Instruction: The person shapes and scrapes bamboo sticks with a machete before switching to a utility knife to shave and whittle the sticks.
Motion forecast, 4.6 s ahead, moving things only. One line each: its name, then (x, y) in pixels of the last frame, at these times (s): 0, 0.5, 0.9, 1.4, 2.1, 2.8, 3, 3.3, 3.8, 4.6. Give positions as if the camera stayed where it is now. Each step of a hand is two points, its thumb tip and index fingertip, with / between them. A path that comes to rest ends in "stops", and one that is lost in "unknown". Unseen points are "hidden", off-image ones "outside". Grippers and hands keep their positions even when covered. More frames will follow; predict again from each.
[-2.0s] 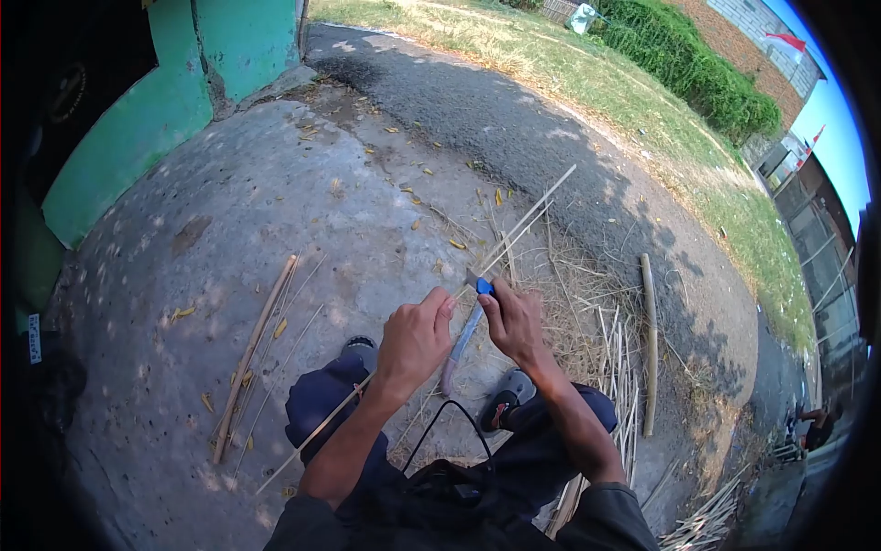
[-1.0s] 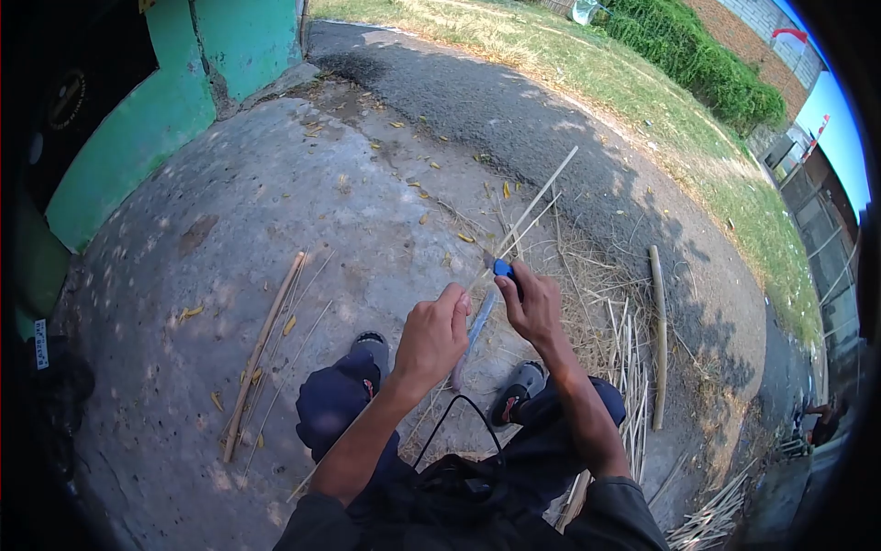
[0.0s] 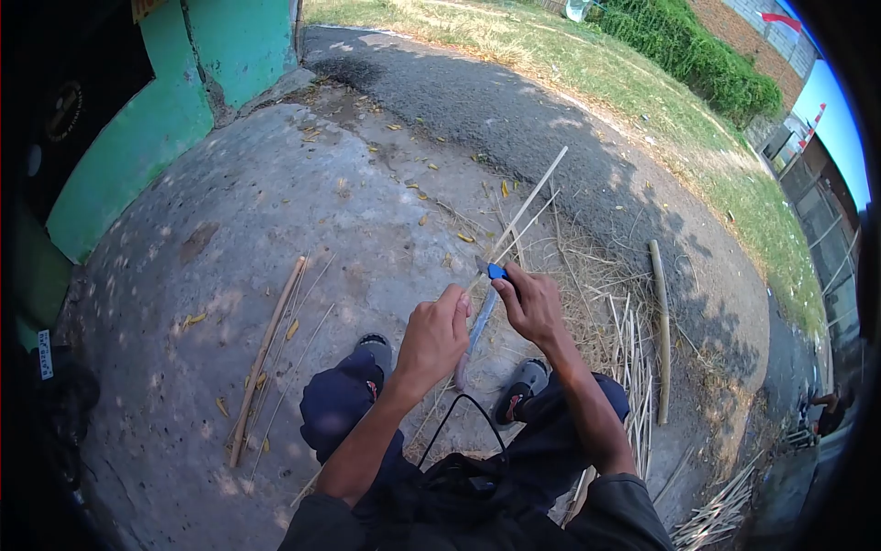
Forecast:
blue utility knife: (498, 274) (520, 243) (559, 246) (506, 289) (505, 289) (521, 268) (519, 267) (505, 275) stops
right hand: (493, 281)/(508, 285) (509, 263)/(522, 270) (560, 250)/(548, 266) (496, 298)/(504, 291) (495, 297)/(502, 290) (508, 278)/(519, 278) (508, 273)/(516, 277) (498, 286)/(508, 283) (485, 289)/(497, 285) (488, 283)/(502, 282)

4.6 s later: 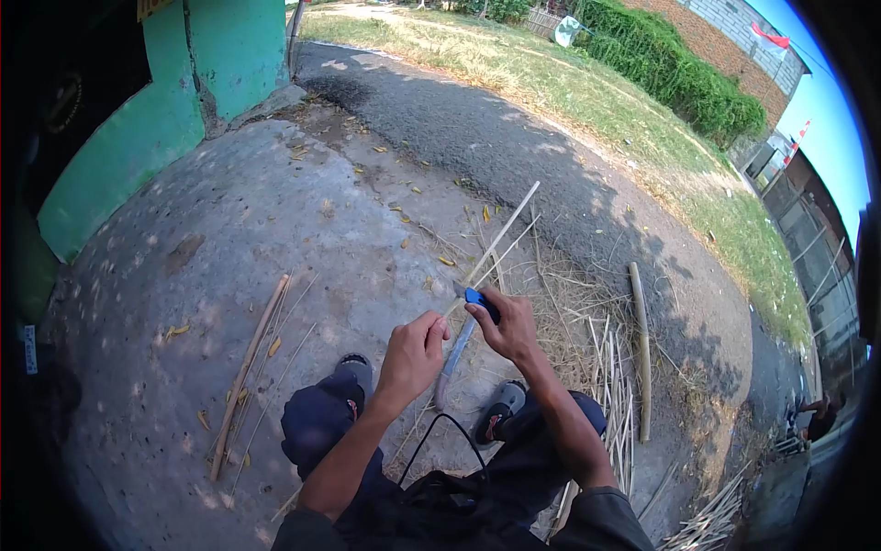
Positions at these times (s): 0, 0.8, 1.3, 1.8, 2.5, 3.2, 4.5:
thin bamboo stick: (438, 322) (439, 326) (435, 328) (434, 335) (364, 363) (469, 353) (446, 347)
blue utility knife: (476, 299) (508, 260) (501, 277) (509, 272) (573, 278) (553, 283) (495, 300)
left hand: (441, 319)/(439, 334) (444, 327)/(443, 338) (442, 328)/(442, 342) (440, 331)/(439, 347) (363, 363)/(365, 372) (479, 361)/(475, 367) (451, 347)/(449, 350)
right hand: (466, 305)/(480, 305) (498, 266)/(507, 273) (491, 283)/(500, 289) (504, 277)/(510, 283) (562, 276)/(558, 288) (518, 284)/(528, 275) (483, 312)/(493, 313)

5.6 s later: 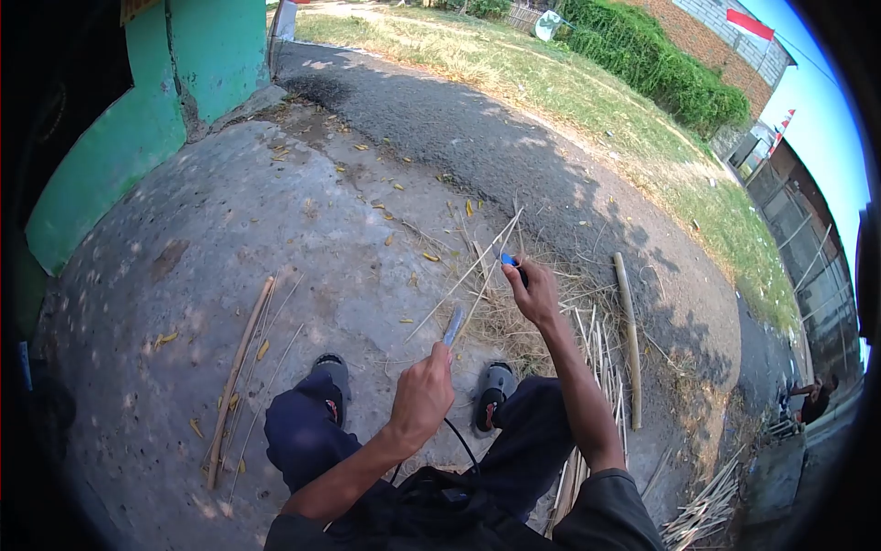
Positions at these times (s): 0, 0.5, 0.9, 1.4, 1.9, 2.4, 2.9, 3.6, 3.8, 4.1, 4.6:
thin bamboo stick: (446, 355) (423, 365) (427, 337) (433, 343) (435, 341) (432, 330) (435, 332) (428, 326) (429, 327) (434, 331) (427, 327)
blue utility knife: (511, 263) (557, 323) (493, 288) (476, 294) (579, 283) (593, 281) (584, 277) (468, 337) (477, 337) stops
left hand: (451, 356)/(446, 359) (425, 363)/(426, 369) (433, 334)/(441, 349) (437, 341)/(437, 350) (443, 347)/(438, 354) (442, 337)/(438, 343) (442, 335)/(438, 346) (430, 327)/(437, 335) (432, 325)/(438, 338) (434, 327)/(439, 345) (431, 324)/(428, 314)
right hand: (506, 265)/(515, 274) (542, 317)/(548, 336) (490, 297)/(493, 296) (472, 301)/(481, 300) (593, 258)/(578, 253) (603, 263)/(593, 252) (589, 265)/(582, 256) (488, 350)/(475, 340) (494, 347)/(485, 339) stops

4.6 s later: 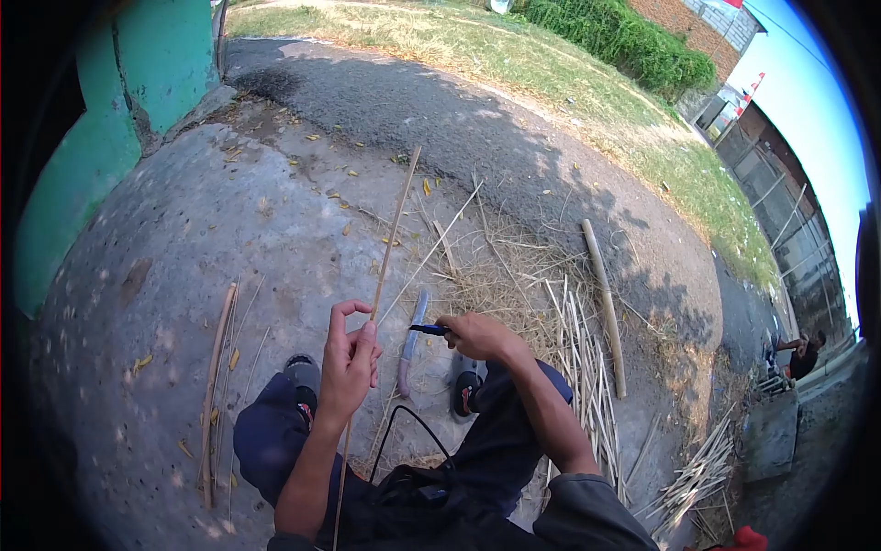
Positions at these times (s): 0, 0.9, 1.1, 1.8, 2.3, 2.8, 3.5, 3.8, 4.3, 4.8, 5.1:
thin bamboo stick: (369, 328) (367, 327) (367, 328) (369, 328) (370, 329) (373, 327) (375, 328) (374, 328) (370, 323) (371, 323) (397, 332)
blue utility knife: (435, 331) (436, 331) (435, 330) (451, 275) (452, 270) (449, 270) (556, 237) (464, 266) (514, 132) (442, 257) (441, 266)
left hand: (372, 324)/(369, 313) (371, 325)/(368, 313) (370, 325)/(368, 312) (371, 326)/(368, 312) (373, 328)/(370, 314) (375, 329)/(372, 314) (374, 326)/(374, 315) (376, 326)/(375, 311) (370, 321)/(372, 307) (372, 322)/(373, 319) (397, 334)/(395, 329)
right hand: (450, 339)/(443, 329) (451, 339)/(442, 326) (455, 340)/(441, 326) (457, 294)/(457, 267) (460, 284)/(463, 269) (457, 285)/(461, 270) (547, 239)/(563, 219) (466, 283)/(466, 254) (514, 125)/(516, 115) (427, 265)/(424, 253) (423, 276)/(426, 263)

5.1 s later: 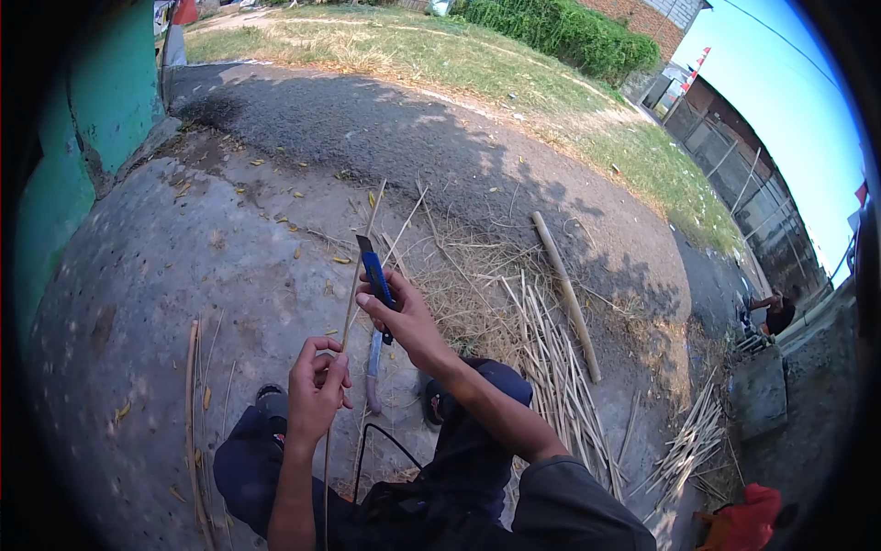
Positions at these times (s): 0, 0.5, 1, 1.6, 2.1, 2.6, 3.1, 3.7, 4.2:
thin bamboo stick: (343, 355) (344, 358) (346, 359) (347, 357) (342, 356) (319, 348) (318, 350) (318, 361) (321, 363)
blue utility knife: (377, 284) (381, 287) (380, 288) (381, 288) (378, 286) (345, 332) (349, 342) (357, 321) (369, 283)
left hand: (344, 357)/(341, 352) (344, 358)/(346, 354) (340, 354)/(341, 361) (318, 347)/(322, 355) (344, 362)/(365, 363) (316, 348)/(336, 364) (316, 347)/(341, 365) (323, 357)/(332, 377) (326, 364)/(332, 380)
right hand: (360, 296)/(363, 283) (362, 304)/(367, 288) (360, 308)/(368, 288) (363, 303)/(371, 288) (363, 295)/(366, 283) (343, 343)/(348, 329) (349, 351)/(352, 334) (354, 329)/(358, 314) (365, 293)/(372, 279)

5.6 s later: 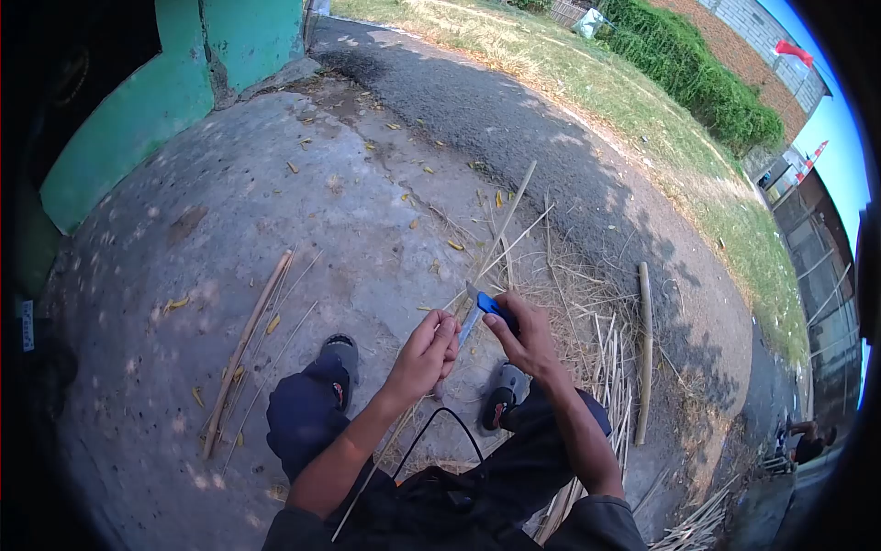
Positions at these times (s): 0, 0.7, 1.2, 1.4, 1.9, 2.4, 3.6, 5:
thin bamboo stick: (449, 322) (440, 327) (458, 354) (458, 354) (455, 330) (443, 331) (445, 340) (456, 348)
blue utility knife: (491, 307) (472, 319) (555, 245) (568, 293) (512, 288) (472, 321) (496, 296) (536, 274)
left hand: (451, 319)/(458, 332) (446, 325)/(439, 331) (464, 351)/(454, 352) (463, 357)/(455, 358) (452, 325)/(458, 342) (447, 331)/(447, 333) (445, 342)/(447, 341) (460, 348)/(463, 365)
right hand: (490, 311)/(497, 307) (469, 325)/(479, 315) (548, 250)/(552, 253) (563, 286)/(568, 299) (513, 297)/(513, 296) (469, 333)/(477, 324) (491, 303)/(498, 297) (519, 281)/(527, 285)

